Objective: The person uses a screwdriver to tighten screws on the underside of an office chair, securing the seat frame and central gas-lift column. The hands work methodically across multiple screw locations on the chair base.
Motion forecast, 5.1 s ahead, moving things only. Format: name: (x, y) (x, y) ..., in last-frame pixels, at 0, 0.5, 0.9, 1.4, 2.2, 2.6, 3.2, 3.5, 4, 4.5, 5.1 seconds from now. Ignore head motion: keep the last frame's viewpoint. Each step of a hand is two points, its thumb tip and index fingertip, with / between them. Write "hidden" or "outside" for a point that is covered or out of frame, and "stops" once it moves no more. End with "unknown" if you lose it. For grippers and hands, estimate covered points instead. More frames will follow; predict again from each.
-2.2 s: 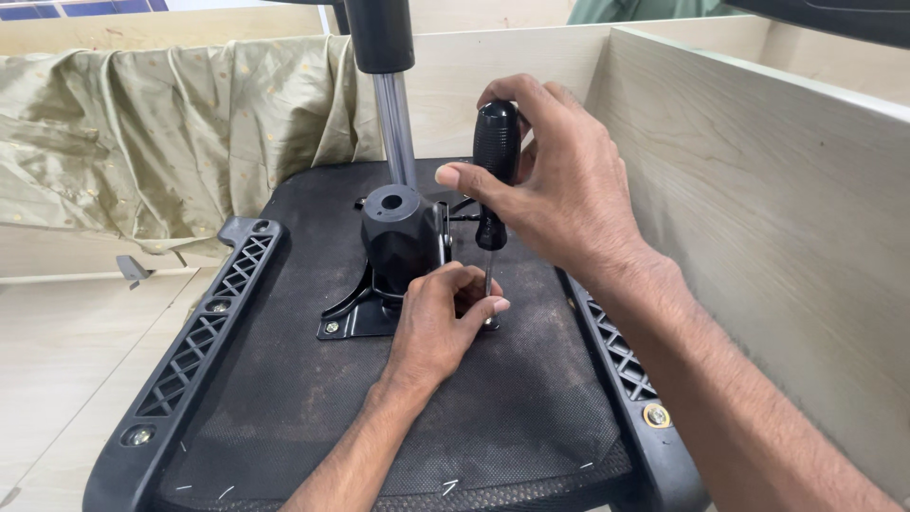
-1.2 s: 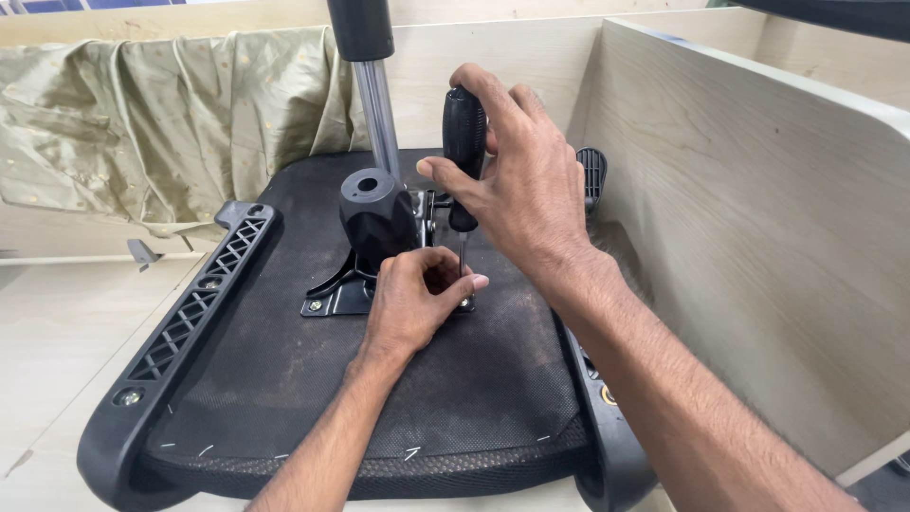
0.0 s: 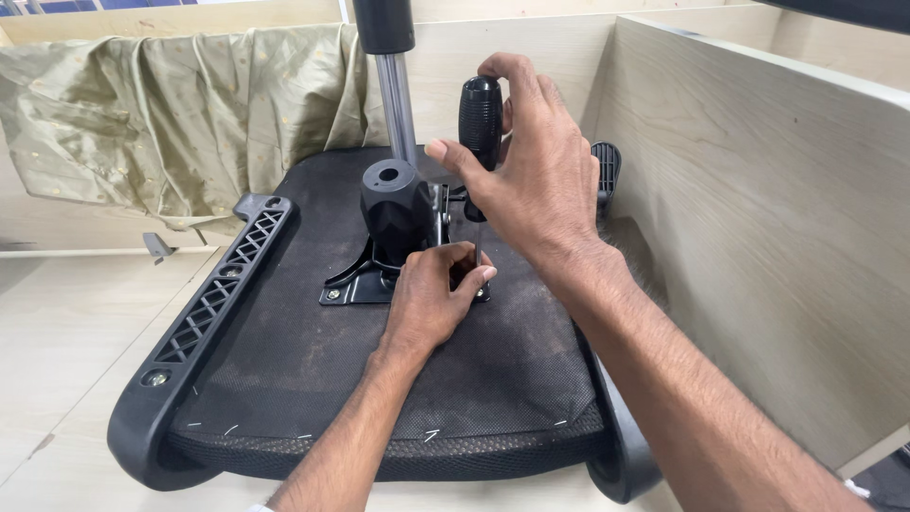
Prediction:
black-handled screwdriver: (479, 159) (470, 163) (477, 160) (473, 161) (459, 127) (313, 135) (301, 159) (296, 155) (300, 164) (310, 162) (312, 163)
left hand: (493, 274)/(485, 275) (499, 272)/(483, 279) (497, 273)/(484, 278) (494, 270)/(485, 281) (475, 272)/(467, 272) (396, 298)/(383, 275) (366, 304)/(349, 283) (365, 306)/(348, 289) (369, 287)/(353, 286) stops
right hand: (434, 148)/(486, 69) (447, 162)/(484, 90) (439, 160)/(495, 111) (455, 163)/(487, 90) (418, 111)/(469, 45) (291, 131)/(265, 12) (282, 164)/(273, 72) (276, 162)/(270, 68) (270, 179)/(281, 82) (280, 176)/(299, 82) (271, 177)/(297, 79)

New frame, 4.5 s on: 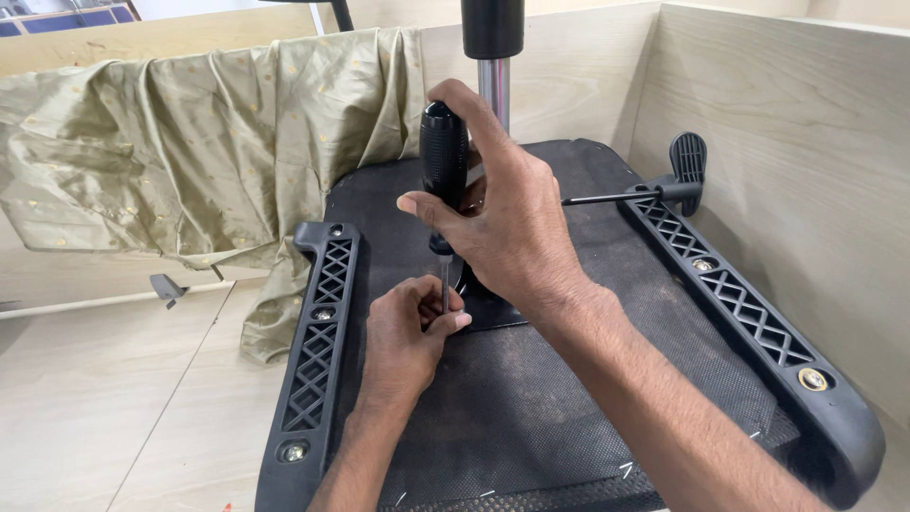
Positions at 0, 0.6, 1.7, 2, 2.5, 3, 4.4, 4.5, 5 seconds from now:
black-handled screwdriver: (444, 185) (441, 186) (427, 184) (438, 185) (435, 185) (436, 184) (431, 183) (430, 183) (423, 186)
left hand: (473, 319)/(456, 316) (474, 315)/(453, 315) (472, 308)/(452, 312) (470, 312)/(451, 313) (467, 307)/(452, 310) (471, 315)/(453, 308) (471, 310)/(450, 307) (467, 303)/(447, 307) (462, 303)/(441, 311)
right hand: (405, 203)/(436, 96) (389, 205)/(432, 92) (392, 194)/(440, 111) (388, 188)/(412, 84) (403, 197)/(394, 105) (389, 200)/(420, 103) (404, 223)/(442, 178) (402, 224)/(441, 178) (406, 178)/(390, 97)

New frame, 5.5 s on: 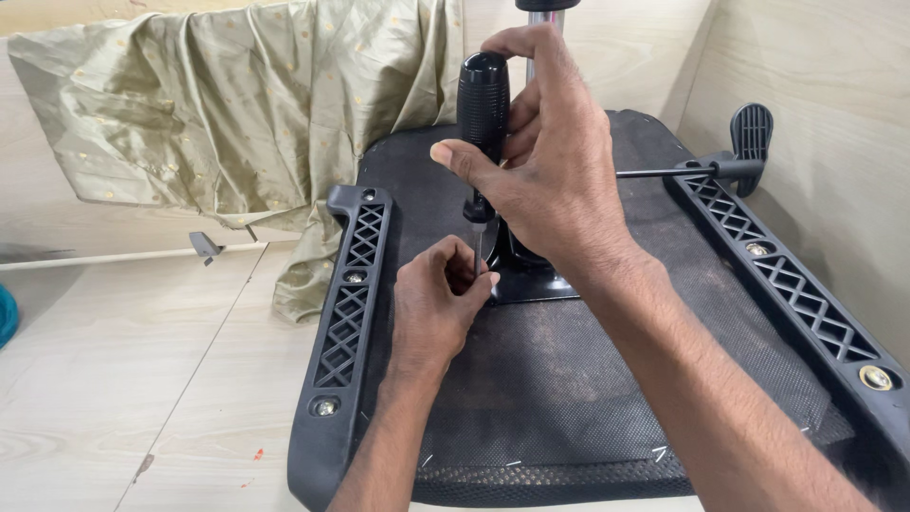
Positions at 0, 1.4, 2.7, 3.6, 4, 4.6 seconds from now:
black-handled screwdriver: (482, 142) (474, 150) (460, 144) (456, 129) (436, 29) (429, 60)
left hand: (499, 279)/(479, 282) (494, 283)/(473, 286) (489, 288)/(475, 285) (490, 279)/(479, 272) (471, 166)/(455, 162) (467, 159)/(453, 156)
right hand: (440, 145)/(489, 51) (447, 195)/(486, 144) (418, 153)/(461, 42) (419, 115)/(469, 16) (412, 21)/outside (414, 64)/outside

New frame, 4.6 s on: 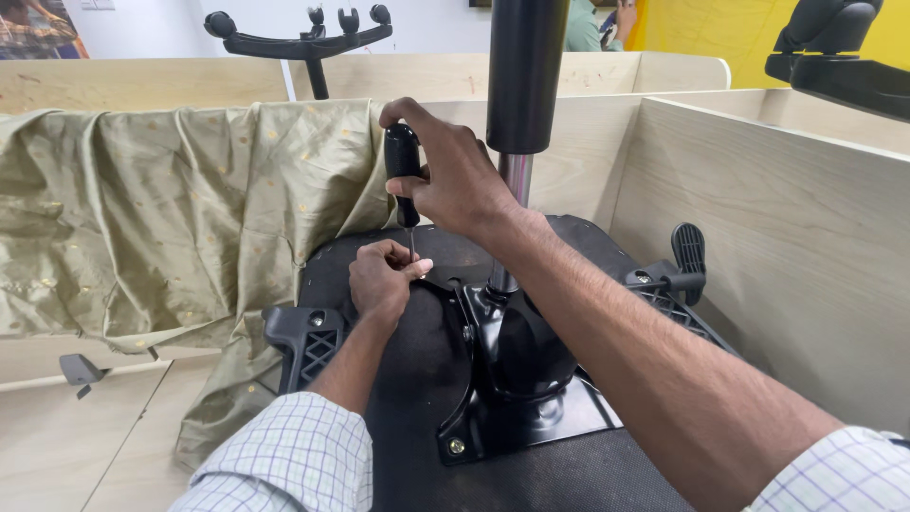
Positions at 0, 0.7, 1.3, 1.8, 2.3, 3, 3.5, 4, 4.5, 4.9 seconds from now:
black-handled screwdriver: (404, 182) (410, 184) (409, 182) (415, 192) (418, 192) (417, 197) (413, 195) stops
right hand: (387, 186)/(384, 126) (401, 170)/(405, 108) (400, 157)/(400, 111) (404, 158)/(416, 121) (403, 155)/(420, 124) (399, 151)/(419, 117) (397, 153)/(404, 118) (393, 153)/(417, 113) (394, 147)/(414, 116) (396, 146)/(403, 116)

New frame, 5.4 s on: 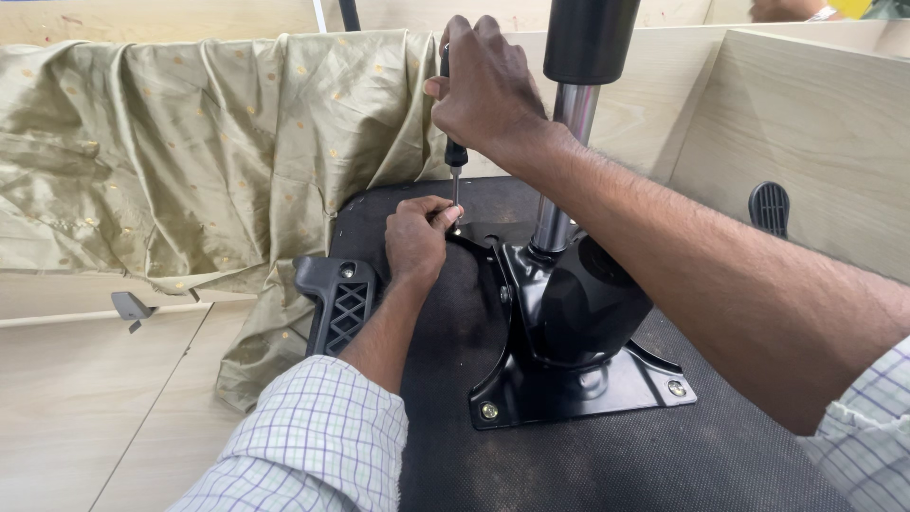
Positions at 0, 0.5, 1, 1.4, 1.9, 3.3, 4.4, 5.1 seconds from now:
black-handled screwdriver: (455, 139) (449, 132) (447, 131) (539, 88) (728, 76) (609, 115) (607, 114) (590, 115)
left hand: (461, 210)/(457, 212) (461, 211)/(454, 211) (483, 215)/(463, 211) (492, 217)/(465, 204) (512, 224)/(494, 210) (577, 223)/(574, 211) stops
right hand: (432, 88)/(457, 55) (432, 91)/(428, 53) (427, 85)/(423, 44) outside/(583, 18) outside (599, 72)/(617, 36) (593, 73)/(623, 41) (578, 84)/(600, 46)

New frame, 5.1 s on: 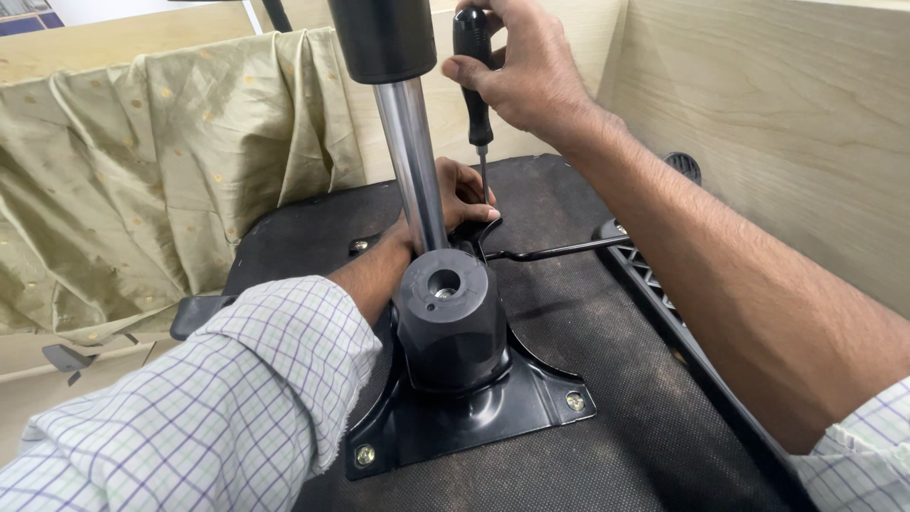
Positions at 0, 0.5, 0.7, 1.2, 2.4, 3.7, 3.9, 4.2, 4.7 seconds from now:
black-handled screwdriver: (476, 94) (476, 95) (486, 94) (477, 90) (486, 84) (483, 90) (483, 90) (487, 91) (497, 94)
right hand: (453, 60)/(471, 13) (451, 55)/(457, 18) (472, 51)/(483, 30) (445, 60)/(480, 36) (471, 80)/outside (458, 67)/(467, 8) (454, 65)/(474, 14) (445, 73)/(487, 18) (464, 54)/(471, 9)

